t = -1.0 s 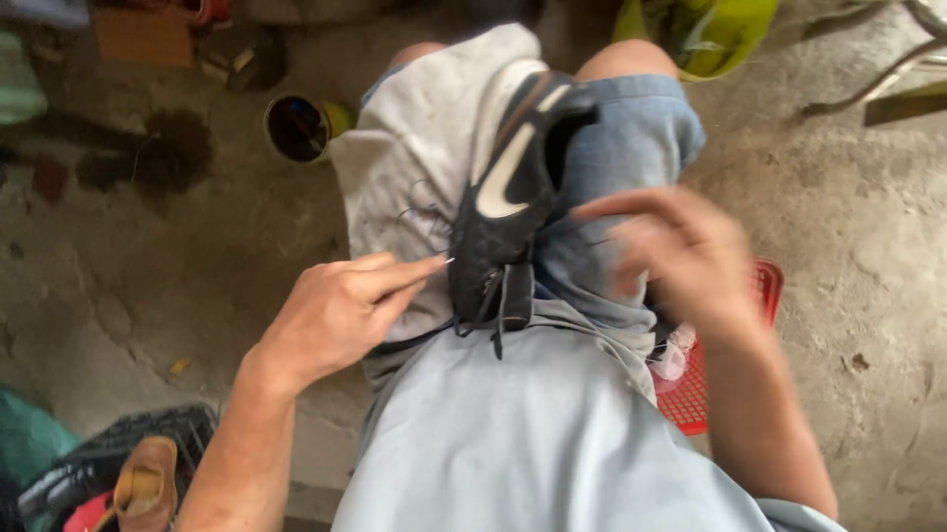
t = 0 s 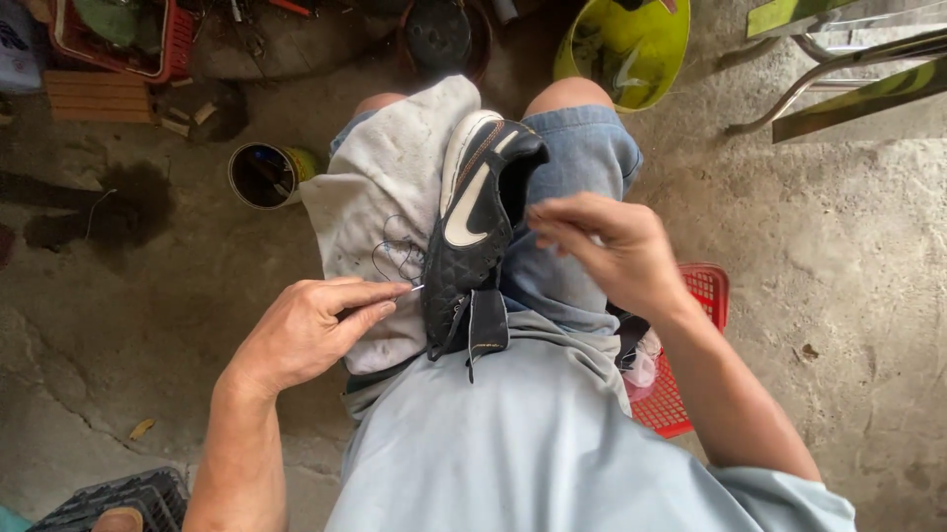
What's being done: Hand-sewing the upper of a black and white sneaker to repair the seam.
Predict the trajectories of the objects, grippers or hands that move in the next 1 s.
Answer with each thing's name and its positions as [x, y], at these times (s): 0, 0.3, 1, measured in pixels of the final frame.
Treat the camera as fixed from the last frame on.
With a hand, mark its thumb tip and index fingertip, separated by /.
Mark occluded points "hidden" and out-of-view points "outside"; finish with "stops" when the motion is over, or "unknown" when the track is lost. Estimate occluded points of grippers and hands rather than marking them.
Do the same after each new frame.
metal sewing awl: [414, 288] [417, 288] [429, 275]
left hand: [388, 304]/[413, 286] [390, 303]/[420, 286] [413, 283]/[433, 275]
right hand: [546, 229]/[537, 220] [495, 281]/[481, 277] [493, 285]/[473, 286]

